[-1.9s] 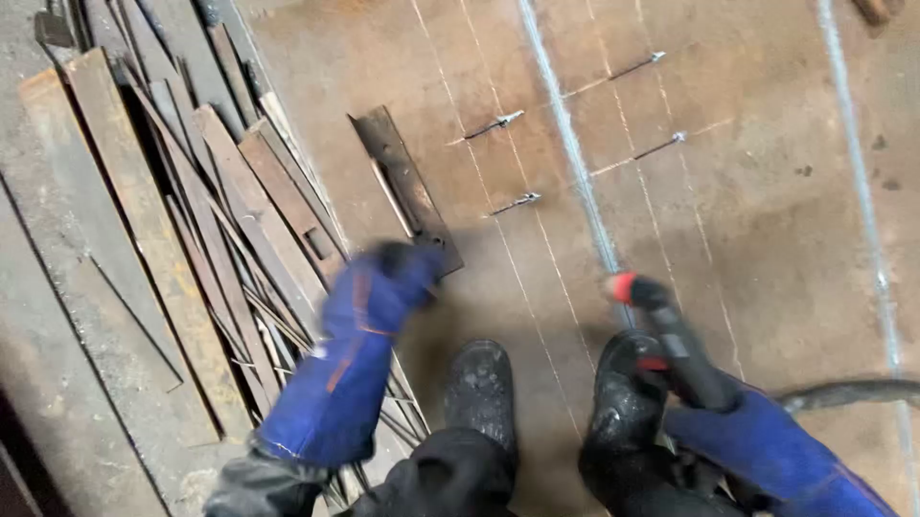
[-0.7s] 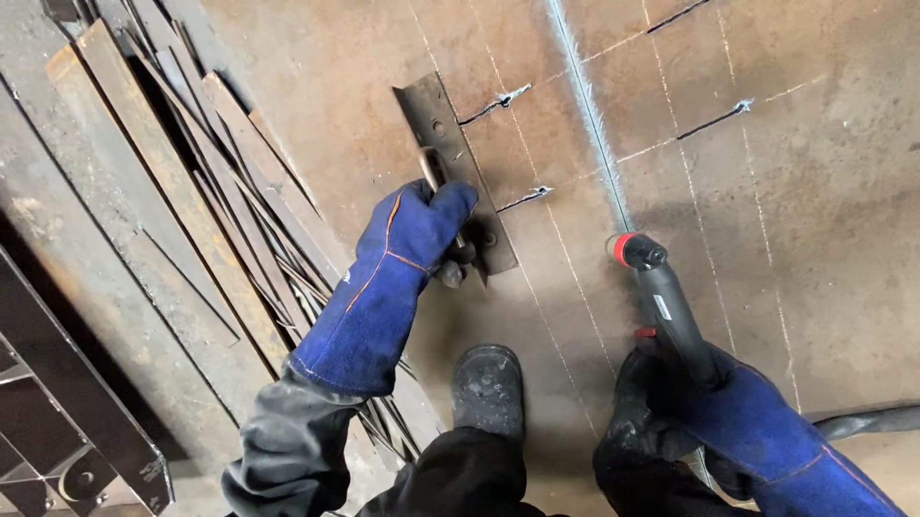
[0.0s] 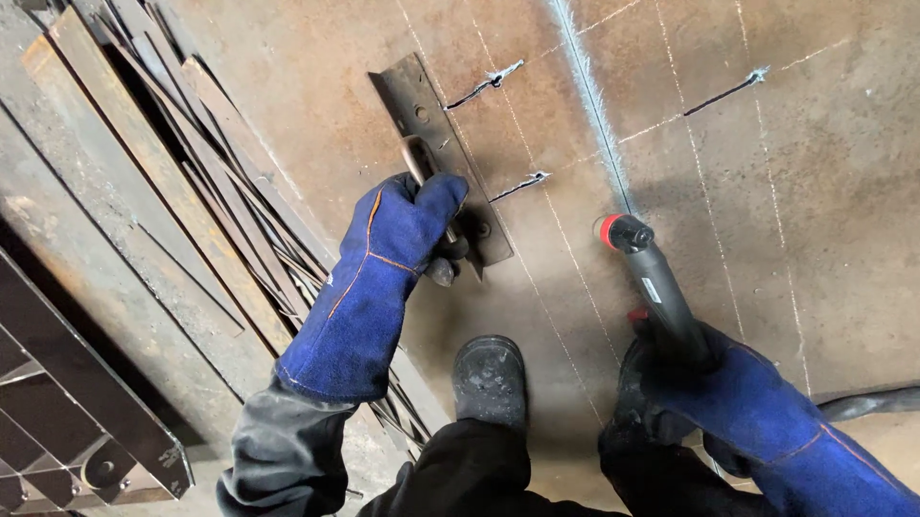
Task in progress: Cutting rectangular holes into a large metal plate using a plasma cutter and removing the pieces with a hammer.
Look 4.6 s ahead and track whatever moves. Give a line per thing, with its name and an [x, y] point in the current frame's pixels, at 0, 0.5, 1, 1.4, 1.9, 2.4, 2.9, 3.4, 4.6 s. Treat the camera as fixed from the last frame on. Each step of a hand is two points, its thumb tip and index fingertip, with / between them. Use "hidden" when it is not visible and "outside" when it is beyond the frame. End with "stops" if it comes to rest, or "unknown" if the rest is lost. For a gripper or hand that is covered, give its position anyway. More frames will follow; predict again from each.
angle-iron cutting guide with handle: [441, 162] [442, 161] [444, 159] [447, 167] [436, 164] [433, 168] [434, 169] [429, 159] [422, 160]
black and red plasma cutter torch: [658, 290] [656, 290] [654, 281] [617, 266] [585, 242] [585, 238] [588, 235] [591, 225] [530, 114]
right hand: [644, 366]/[639, 337] [642, 360]/[639, 330] [641, 359]/[637, 318] [625, 354]/[599, 308] [603, 302]/[581, 297] [581, 299]/[580, 298] [590, 296]/[600, 310] [583, 287]/[581, 291] [522, 188]/[547, 185]

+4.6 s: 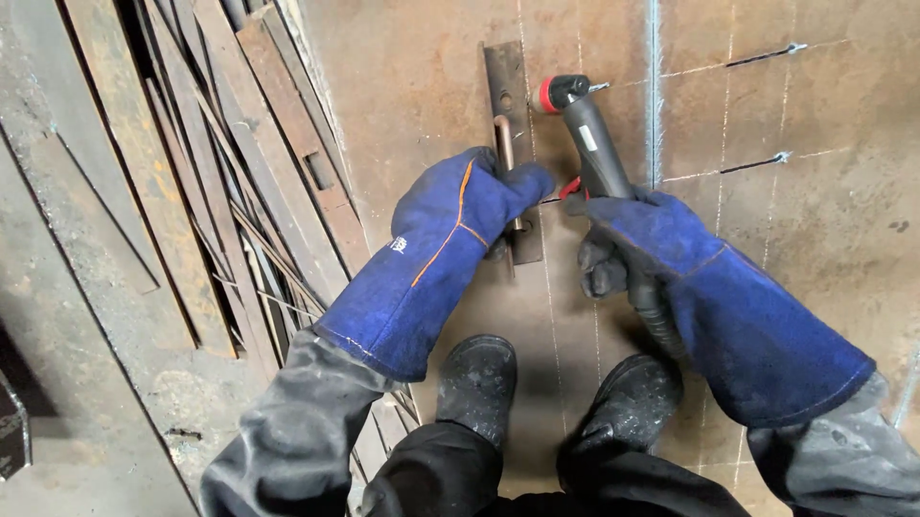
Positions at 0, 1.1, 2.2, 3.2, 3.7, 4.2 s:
angle-iron cutting guide with handle: [515, 151] [511, 148] [512, 146] [512, 142] [513, 134] [509, 133]
black and red plasma cutter torch: [595, 146] [593, 140] [559, 151] [563, 151] stops
left hand: [547, 174]/[507, 201] [543, 170]/[505, 200] [544, 167]/[511, 193] [540, 165]/[492, 202] [540, 153]/[507, 175] [486, 169]/[471, 177]
right hand: [574, 208]/[580, 212] [589, 196]/[567, 206] [546, 217]/[557, 202] [550, 217]/[559, 200] [554, 215]/[565, 198] [557, 219]/[569, 202]

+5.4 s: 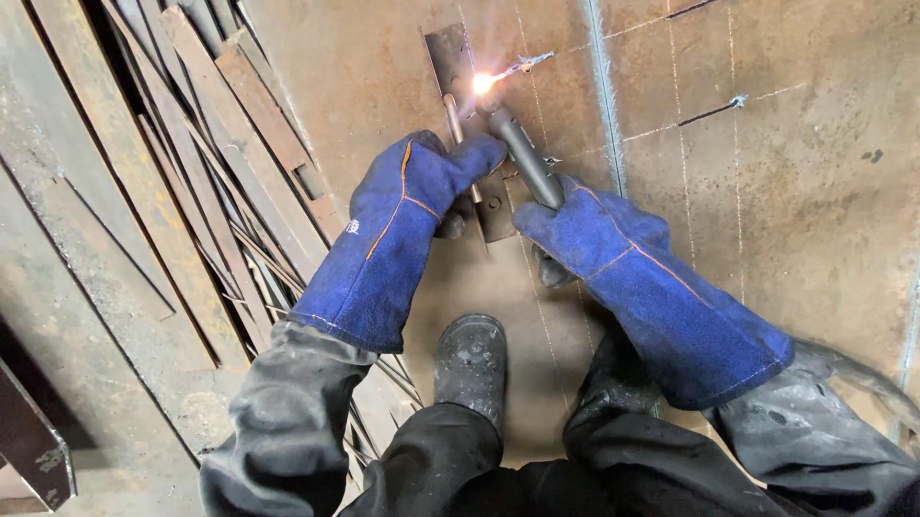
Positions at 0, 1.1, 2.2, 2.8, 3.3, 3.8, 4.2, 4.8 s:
angle-iron cutting guide with handle: [470, 129] [468, 125] [470, 122] [469, 124] [470, 120] [470, 116] stops
black and red plasma cutter torch: [523, 152] [523, 152] [525, 157] [528, 165] stops
left hand: [499, 161]/[496, 156] [500, 127]/[506, 126] [486, 190]/[491, 189] [482, 197]/[487, 196] [484, 198]/[487, 197] stops
right hand: [518, 215]/[535, 189] [520, 216]/[537, 203] [522, 223]/[539, 210] [526, 229]/[538, 221] [530, 233]/[540, 216] [530, 229]/[544, 218] [531, 231]/[543, 214] [530, 232]/[554, 247]

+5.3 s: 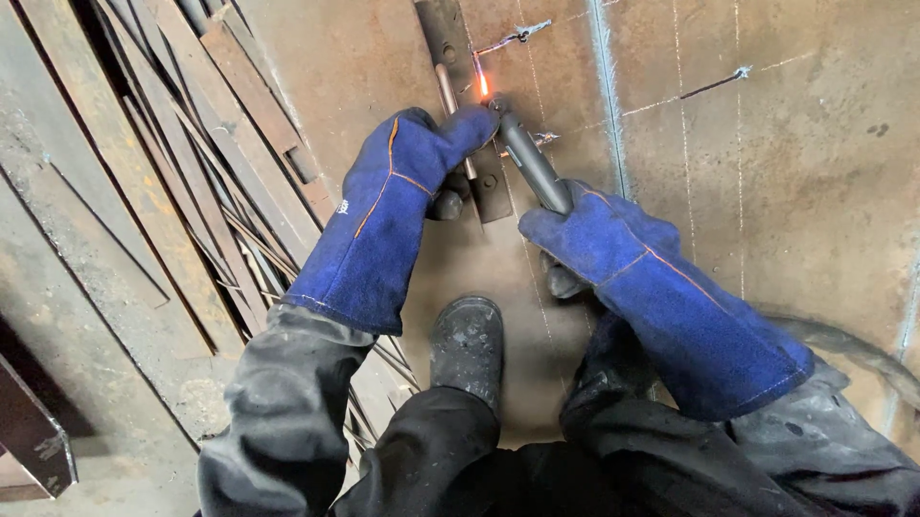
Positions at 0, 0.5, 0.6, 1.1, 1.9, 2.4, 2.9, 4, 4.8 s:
black and red plasma cutter torch: [529, 157] [528, 162] [528, 162] [531, 163] [533, 165] [532, 167] [530, 173] stops
left hand: [487, 197]/[487, 198] [490, 194]/[488, 197] [490, 194]/[488, 196] [490, 193]/[486, 196] [508, 119]/[502, 125] [497, 123]/[497, 129] [497, 121]/[495, 132] [487, 115]/[482, 115] [486, 119]/[480, 116]
right hand: [524, 222]/[540, 216] [525, 227]/[546, 236] [527, 228]/[555, 247] [526, 227]/[543, 225] [529, 228]/[542, 227] [528, 229]/[547, 237] [525, 231]/[545, 237] [525, 234]/[543, 240] [531, 240]/[544, 245]

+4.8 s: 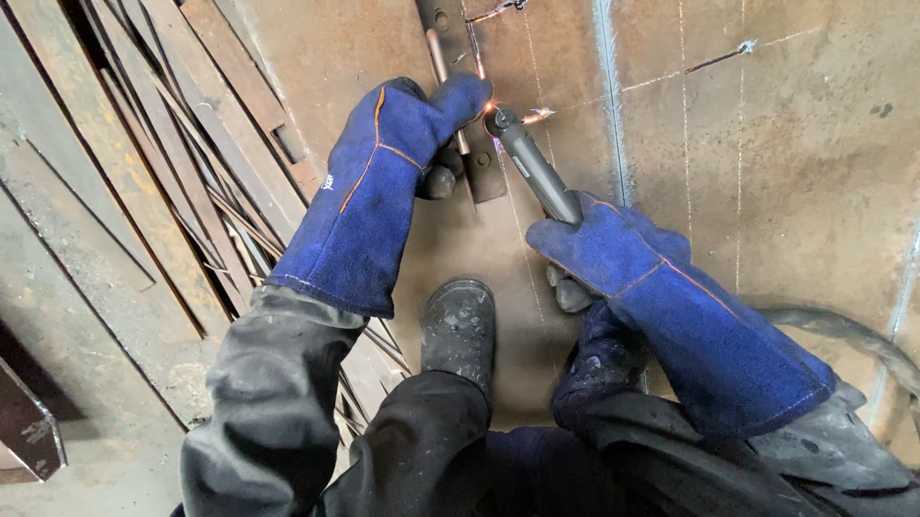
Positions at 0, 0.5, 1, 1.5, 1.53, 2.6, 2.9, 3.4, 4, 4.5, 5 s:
angle-iron cutting guide with handle: [457, 76] [459, 75] [459, 71] [457, 73] [456, 74] [454, 75] [438, 79] [435, 95] [448, 129] [445, 118] [460, 116]
black and red plasma cutter torch: [533, 165] [535, 163] [537, 165] [538, 166] [537, 166] [536, 168] [529, 164] [605, 187] [614, 218] [619, 205] [598, 208]
left hand: [486, 101]/[480, 98] [483, 99]/[482, 96] [489, 97]/[489, 94] [479, 98]/[480, 95] [478, 99]/[479, 96] [471, 101]/[472, 100] [468, 108]/[465, 106] [450, 104]/[428, 136] [449, 134]/[441, 158] [450, 122]/[438, 147] [476, 131]/[464, 156]
right hand: [532, 231]/[546, 236] [531, 228]/[546, 230] [535, 229]/[546, 230] [535, 232]/[547, 230] [534, 232]/[547, 231] [533, 233]/[548, 232] [536, 225]/[552, 234] [590, 276]/[576, 249] [596, 304]/[582, 270] [595, 293]/[585, 263] [584, 286]/[579, 259]

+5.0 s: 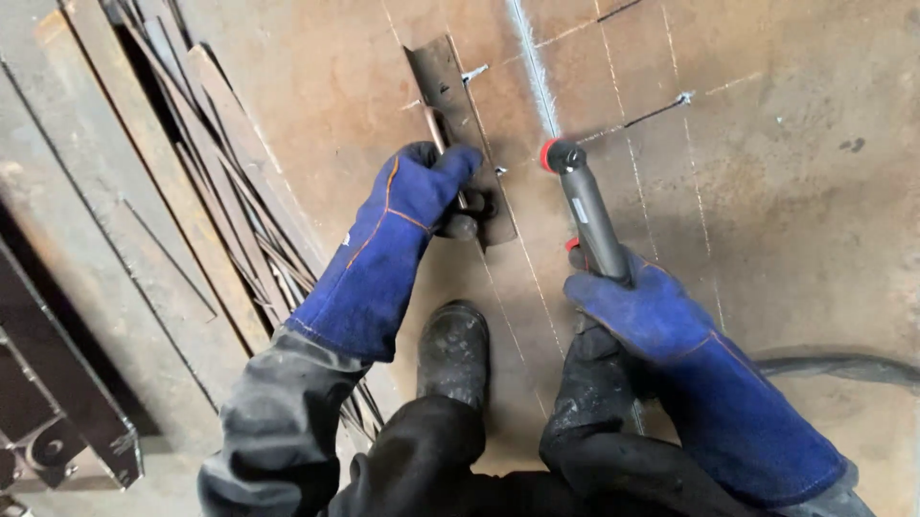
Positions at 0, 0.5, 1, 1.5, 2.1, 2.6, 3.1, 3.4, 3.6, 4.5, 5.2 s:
angle-iron cutting guide with handle: [461, 141] [469, 141] [468, 136] [465, 134] [468, 133] [468, 135] [468, 130] [468, 133] [470, 131] [476, 126] [473, 124]
black and red plasma cutter torch: [589, 213] [569, 219] [569, 231] [557, 162] [534, 108] [509, 119] [511, 116] [510, 122] [512, 121] [522, 122] [521, 126]
left hand: [474, 153]/[468, 173] [487, 158]/[479, 178] [489, 151]/[476, 171] [487, 149]/[480, 168] [492, 150]/[483, 168] [492, 149]/[486, 170] [491, 148]/[488, 168] [489, 149]/[482, 168] [491, 146]/[478, 171] [483, 149]/[467, 180] [491, 139]/[473, 172]
right hand: [575, 283]/[577, 259] [564, 286]/[566, 271] [563, 290]/[556, 281] [550, 233]/[559, 234] [535, 171]/[540, 168] [503, 189]/[535, 170] [507, 185]/[533, 171] [507, 188]/[529, 176] [508, 191]/[529, 178] [518, 189]/[539, 172] [517, 193]/[538, 178]

